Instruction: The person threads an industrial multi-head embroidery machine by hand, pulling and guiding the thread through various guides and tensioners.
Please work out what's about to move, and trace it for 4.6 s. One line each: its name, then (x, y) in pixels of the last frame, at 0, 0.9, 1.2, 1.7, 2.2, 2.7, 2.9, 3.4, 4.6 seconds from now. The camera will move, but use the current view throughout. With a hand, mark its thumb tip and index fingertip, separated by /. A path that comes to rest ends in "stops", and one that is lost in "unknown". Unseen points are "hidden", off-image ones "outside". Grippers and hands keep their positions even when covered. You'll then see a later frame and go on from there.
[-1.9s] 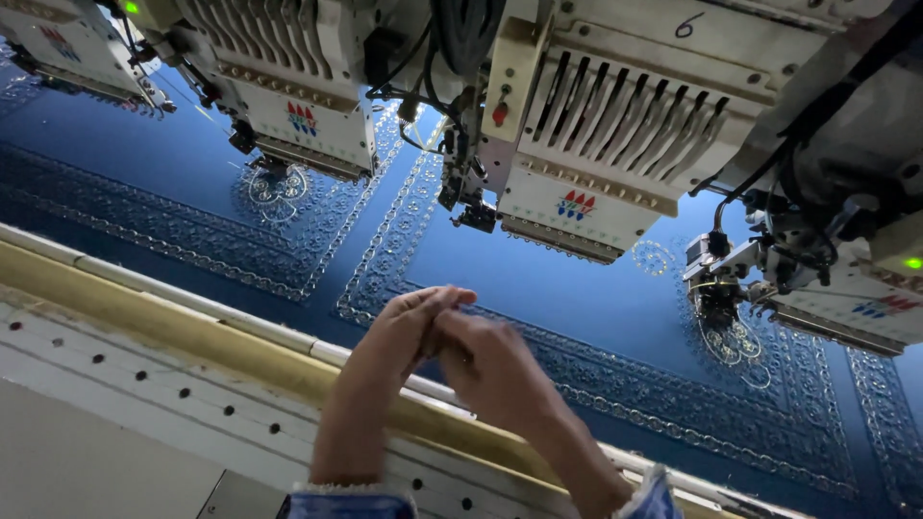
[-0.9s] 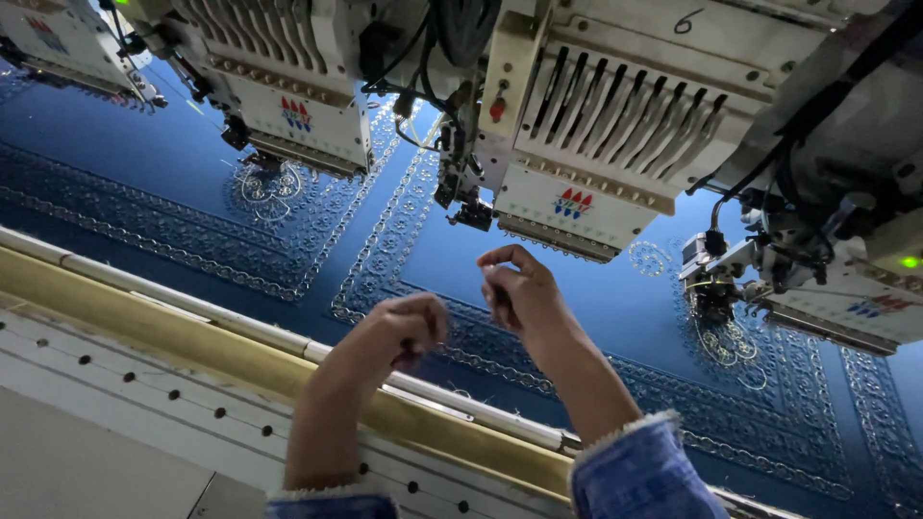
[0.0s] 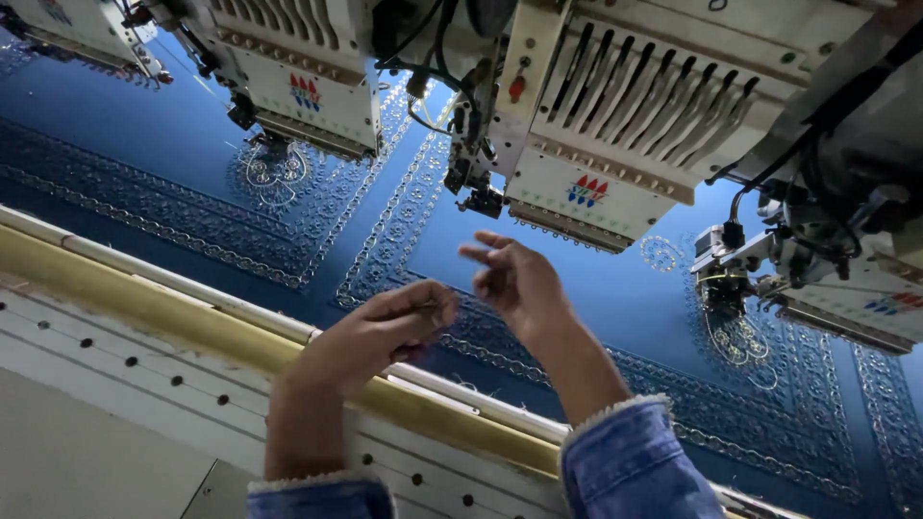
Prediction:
tangle of purple thread: (430, 334) (452, 325) (440, 325) (443, 323) (419, 296) (394, 269) (385, 258) (358, 263) (244, 233)
left hand: (441, 328)/(449, 325) (452, 293)/(469, 280) (446, 290)/(456, 276) (444, 314)/(463, 306) (427, 303)/(446, 297) (403, 263)/(409, 264) (397, 275)/(409, 266) (345, 240)/(354, 234) (198, 98)/(219, 90)
right hand: (493, 257)/(478, 237) (479, 325)/(463, 325) (506, 250)/(495, 238) (507, 239)/(501, 239) (514, 248)/(500, 242) (501, 260)/(493, 252) (488, 264)/(488, 254) (463, 267)/(465, 278) (281, 129)/(295, 137)

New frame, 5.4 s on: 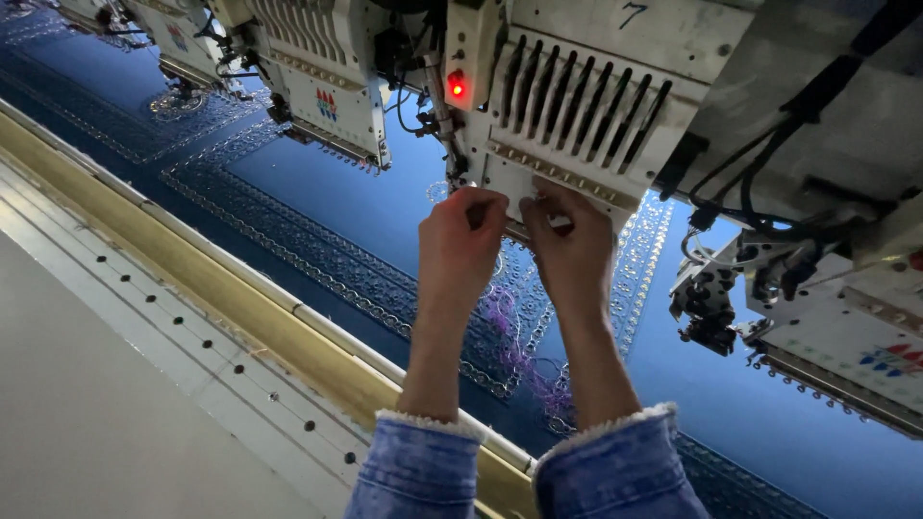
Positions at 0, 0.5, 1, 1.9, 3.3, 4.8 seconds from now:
thin pale embroidery thread: (519, 205) (515, 210) (535, 245) (527, 245) (528, 234) (532, 241)
left hand: (503, 204)/(505, 199) (502, 209)/(502, 200) (524, 219)/(524, 212) (509, 243)/(511, 252) (523, 214)/(543, 225) (520, 243)/(527, 242)
right hand: (531, 200)/(538, 182) (528, 196)/(530, 194) (526, 306)/(528, 303) (539, 248)/(534, 246) (538, 230)/(537, 226) (541, 218)/(537, 212)

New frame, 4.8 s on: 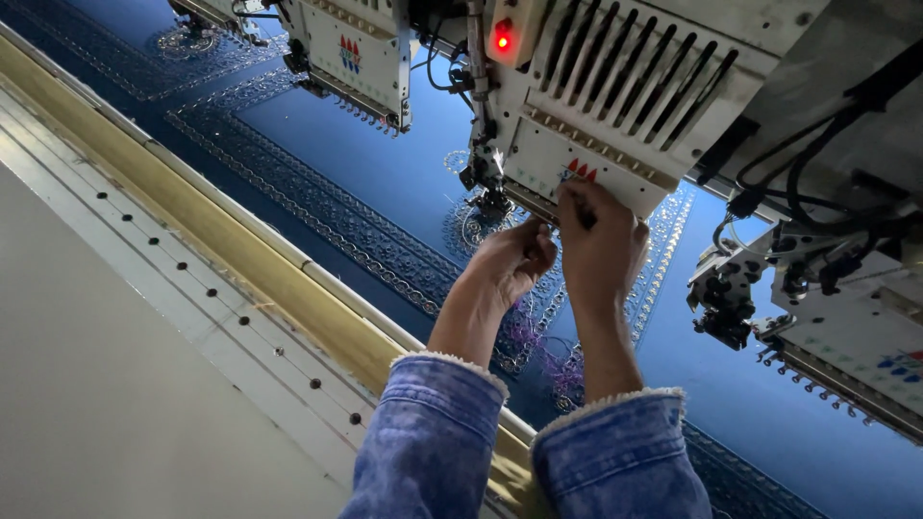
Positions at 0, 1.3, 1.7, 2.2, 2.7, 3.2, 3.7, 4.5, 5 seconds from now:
thin pale embroidery thread: (554, 216) (547, 218) (536, 225) (512, 248) (510, 247) (517, 255) (514, 257) (500, 270) (506, 240)
left hand: (538, 219)/(546, 219) (536, 215)/(542, 215) (533, 241)/(538, 262) (493, 238)/(519, 239) (512, 253)/(502, 252) (504, 270)/(521, 268) (501, 259)/(512, 261) (503, 257)/(512, 260) (494, 241)/(501, 237)
right hand: (570, 192)/(566, 185) (556, 205)/(554, 202) (560, 199)/(558, 195) (519, 262)/(520, 266) (524, 240)/(525, 242) (536, 230)/(532, 233) (519, 267)/(520, 268) (491, 283)/(484, 284) (518, 242)/(516, 244)

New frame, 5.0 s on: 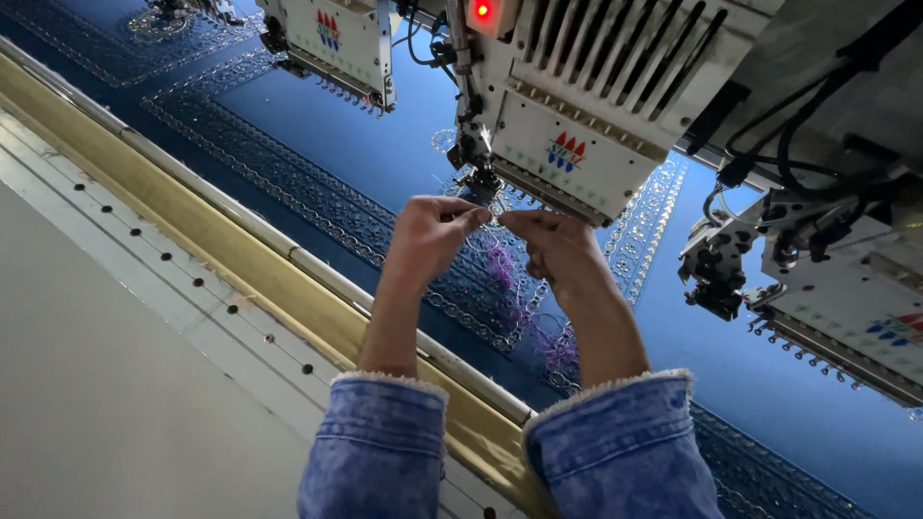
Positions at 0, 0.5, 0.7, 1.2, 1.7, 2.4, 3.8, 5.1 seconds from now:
thin pale embroidery thread: (495, 216) (496, 216) (496, 215) (491, 220) (490, 218) (487, 226) (531, 214) (520, 219)
left hand: (482, 218)/(489, 214) (479, 190)/(501, 241) (482, 202)/(492, 226) (481, 220)/(489, 217) (482, 190)/(490, 245) (473, 220)/(480, 220) (501, 235)/(520, 205) (498, 235)/(508, 208)
right hand: (506, 219)/(505, 220) (507, 216)/(506, 213) (507, 219)/(507, 216) (495, 223)/(495, 221) (498, 221)/(495, 223) (490, 228)/(495, 229) (535, 227)/(539, 227) (529, 223)/(535, 221)

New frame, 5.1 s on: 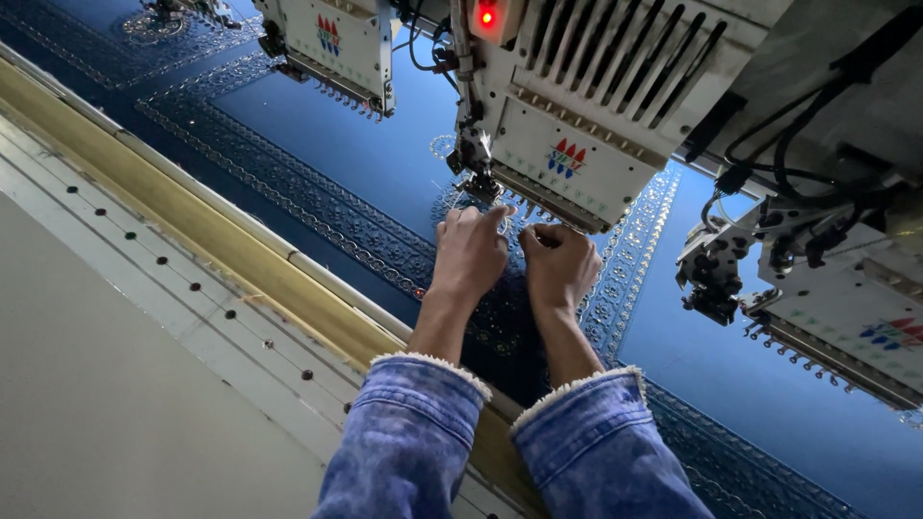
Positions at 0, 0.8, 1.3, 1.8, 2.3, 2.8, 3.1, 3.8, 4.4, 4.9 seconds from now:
thin pale embroidery thread: (519, 223) (522, 224) (525, 223) (524, 225) (523, 225) (519, 224) (512, 222) stops
left hand: (497, 239)/(507, 213) (502, 242)/(510, 220) (504, 245)/(514, 228) (501, 245)/(516, 226) (503, 243)/(511, 221) (508, 215)/(507, 230) (503, 214)/(505, 234) (482, 197)/(489, 211) (501, 215)/(500, 222) (502, 213)/(504, 209)
right hand: (529, 228)/(534, 226) (534, 228)/(538, 224) (533, 226)/(538, 224) (531, 227)/(535, 227) (536, 225)/(537, 225) (527, 229)/(530, 227) (518, 226)/(521, 225) (514, 229)/(514, 229) (515, 226)/(515, 226) (512, 220)/(512, 222)

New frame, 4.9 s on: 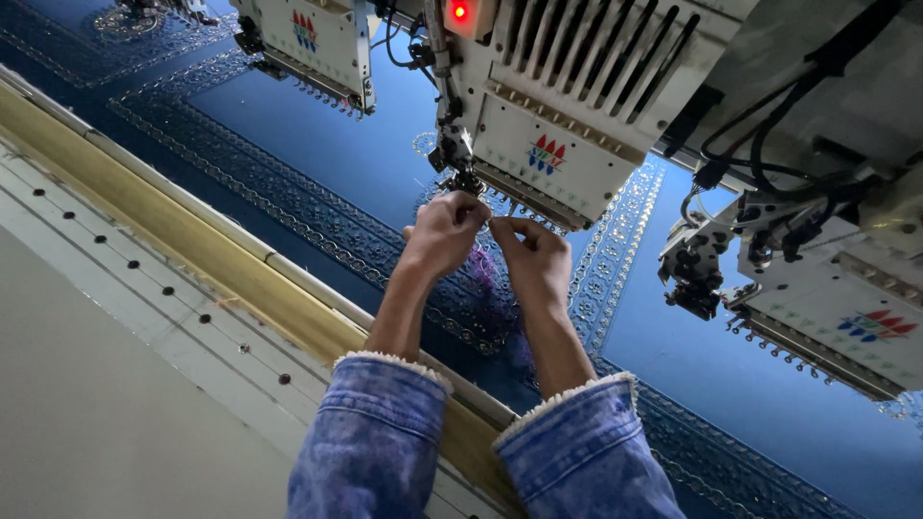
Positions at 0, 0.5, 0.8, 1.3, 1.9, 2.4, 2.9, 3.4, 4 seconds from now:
left hand: (485, 212)/(488, 208) (479, 196)/(480, 219) (489, 209)/(487, 218) (485, 205)/(484, 220) (480, 219)/(486, 222) (486, 230)/(495, 212) stops
right hand: (494, 219)/(495, 220) (493, 222)/(495, 219) (491, 224)/(494, 220) (492, 227)/(492, 222) (486, 231)/(488, 228) (519, 226)/(521, 226) stops

